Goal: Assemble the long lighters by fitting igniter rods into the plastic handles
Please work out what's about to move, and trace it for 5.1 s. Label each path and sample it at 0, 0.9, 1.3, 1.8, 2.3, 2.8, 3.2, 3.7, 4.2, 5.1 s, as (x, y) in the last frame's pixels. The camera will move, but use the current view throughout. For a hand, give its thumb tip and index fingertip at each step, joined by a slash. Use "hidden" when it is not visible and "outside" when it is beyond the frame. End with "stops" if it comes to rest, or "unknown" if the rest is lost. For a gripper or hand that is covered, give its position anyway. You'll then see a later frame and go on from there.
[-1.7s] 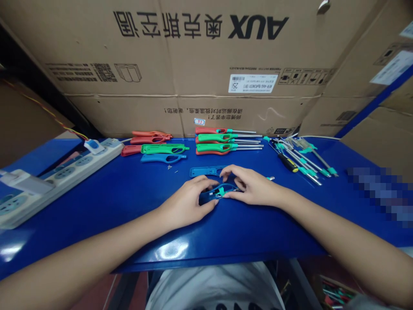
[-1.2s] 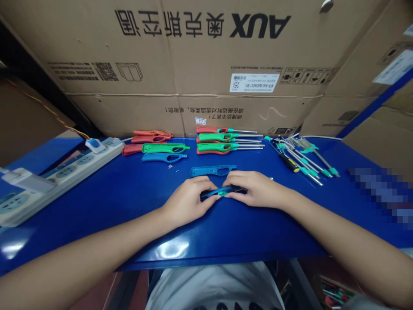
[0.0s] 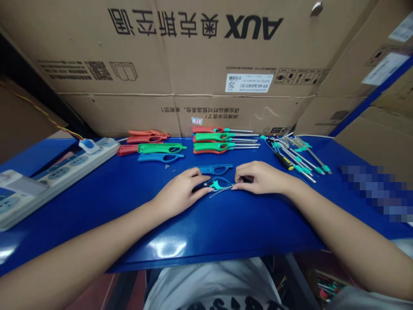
small silver lever strip: hidden hidden hidden hidden hidden hidden (279, 132) (206, 173) (217, 184) (211, 176)
left hand: (211, 189)/(213, 180) (208, 192)/(215, 185) (208, 191)/(214, 186) (208, 192)/(215, 186) (209, 191)/(217, 185) (209, 191)/(217, 186) (213, 189)/(219, 178) (214, 175)/(219, 177) (218, 188)/(218, 188) (212, 180)/(214, 182)
right hand: (234, 189)/(241, 187) (284, 144)/(280, 144) (283, 146)/(281, 140) (293, 143)/(291, 139) (289, 147)/(281, 144) (289, 148)/(283, 146) (280, 136)/(278, 135) (223, 183)/(216, 181) (217, 182)/(220, 186) (226, 190)/(222, 191)

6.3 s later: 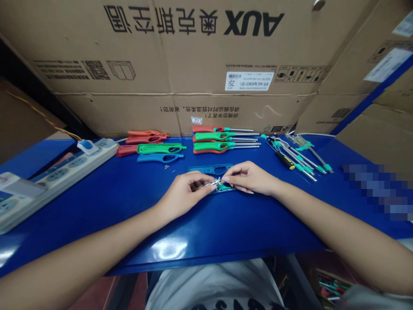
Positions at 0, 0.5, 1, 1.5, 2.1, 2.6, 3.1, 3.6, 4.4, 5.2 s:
left hand: (217, 187)/(216, 184) (217, 188)/(219, 186) (219, 189)/(221, 186) (216, 191)/(218, 185) (218, 191)/(222, 184) (217, 189)/(220, 183) (218, 191)/(221, 185) (219, 192)/(221, 187) (216, 188)/(221, 183) (209, 193)/(211, 191)
right hand: (222, 180)/(222, 184) (220, 182)/(223, 185) (219, 184)/(222, 186) (221, 179)/(227, 182) (219, 185)/(225, 185) (220, 177)/(226, 181) (218, 178)/(226, 182) (220, 179)/(226, 182) (221, 175)/(227, 181) (223, 168)/(223, 171)

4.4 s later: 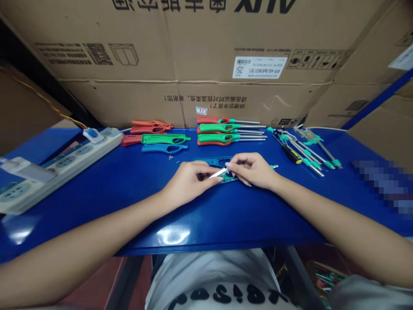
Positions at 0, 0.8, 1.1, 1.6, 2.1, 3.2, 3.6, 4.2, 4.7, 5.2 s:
blue handle cover half: (212, 161) (212, 161) (212, 161) (212, 161) (212, 161) (212, 161) (212, 161) (226, 158) (222, 164) (218, 173)
left hand: (220, 179)/(225, 174) (212, 184)/(214, 182) (212, 185)/(215, 184) (213, 185)/(217, 187) (212, 185)/(215, 182) (216, 191)/(228, 184) (213, 186)/(227, 182) (212, 181)/(222, 179) (210, 173)/(218, 159) (210, 181)/(216, 170)
right hand: (225, 166)/(230, 172) (227, 159)/(227, 163) (225, 171)/(224, 173) (229, 186)/(218, 183) (231, 181)/(220, 176) (241, 179)/(240, 180) (239, 169)/(233, 167) (240, 162)/(240, 160) (236, 161)/(232, 156) (229, 180)/(224, 168)

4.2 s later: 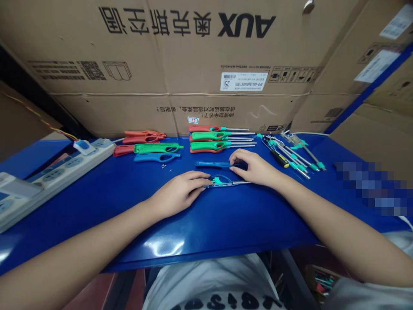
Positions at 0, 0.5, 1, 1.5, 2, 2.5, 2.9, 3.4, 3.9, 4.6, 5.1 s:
blue lighter body with metal rod: (219, 182) (219, 181) (216, 183) (216, 183) (215, 183) (214, 177) (215, 176) (214, 179) (214, 180) (214, 172) (211, 179)
blue handle cover half: (218, 164) (213, 171) (210, 180) (211, 180) (210, 180) (210, 175) (210, 174) (206, 183) (206, 182) (209, 173) (204, 179)
left hand: (204, 188)/(214, 186) (202, 180)/(210, 166) (202, 188)/(208, 177) (202, 187)/(207, 179) (198, 187)/(206, 178) (201, 181)/(204, 174) (203, 182)/(202, 176) (213, 176)/(207, 192) (212, 188)/(212, 183) (203, 181)/(207, 173) (207, 183)/(196, 197)
right hand: (232, 168)/(232, 167) (226, 167)/(224, 163) (221, 187)/(216, 175) (221, 186)/(216, 176) (223, 186)/(216, 177) (225, 180)/(222, 176) (227, 174)/(227, 172) (221, 184)/(217, 183) (219, 185)/(218, 183) (233, 169)/(229, 165) (228, 179)/(222, 178)

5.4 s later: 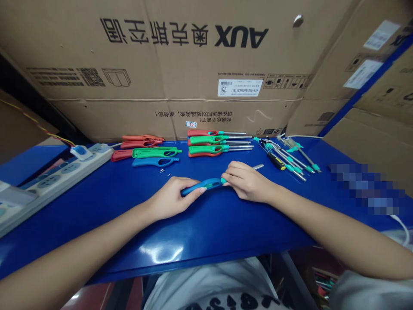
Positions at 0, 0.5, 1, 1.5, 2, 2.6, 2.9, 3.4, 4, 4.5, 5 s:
blue lighter body with metal rod: (210, 184) (214, 182) (222, 182) (225, 182) (229, 188) (231, 189) stops
blue handle cover half: (204, 183) (207, 182) (212, 182) (215, 183) (219, 189) (222, 190) stops
black and yellow screwdriver: (277, 161) (277, 161) (270, 151) (277, 147) (207, 158) (205, 150) (239, 137) (232, 147) (226, 153) (220, 160) (223, 153)
tiny silver screw: hidden hidden hidden hidden hidden (174, 169) (204, 163) (200, 179) (202, 188) (208, 200) (209, 190)
left hand: (206, 190)/(201, 199) (205, 190)/(207, 179) (200, 189)/(203, 177) (198, 191)/(206, 178) (204, 199)/(213, 189) (207, 201)/(216, 189) (210, 194)/(213, 181) (205, 183)/(205, 180) (208, 190)/(207, 192) (215, 204)/(212, 205) (214, 203)/(215, 185)
right hand: (226, 182)/(221, 182) (226, 180)/(227, 180) (261, 156)/(270, 154) (272, 151)/(275, 146) (209, 156)/(208, 153) (209, 144)/(209, 146) (247, 123)/(241, 136) (238, 130)/(234, 143) (229, 140)/(226, 148) (210, 177)/(211, 139) (215, 168)/(216, 132)

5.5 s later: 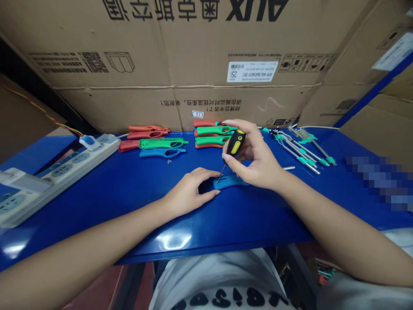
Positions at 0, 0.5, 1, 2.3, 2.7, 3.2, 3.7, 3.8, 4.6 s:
black and yellow screwdriver: (235, 144) (231, 146) (231, 147) (224, 149) (224, 148) (232, 152) (229, 150) (225, 148) (225, 148)
right hand: (222, 161)/(223, 124) (223, 165)/(218, 125) (225, 163)/(219, 127) (220, 160)/(213, 127) (224, 156)/(214, 129) (221, 159)/(217, 135) (226, 150)/(218, 126) (229, 148)/(216, 126) (221, 152)/(214, 128)

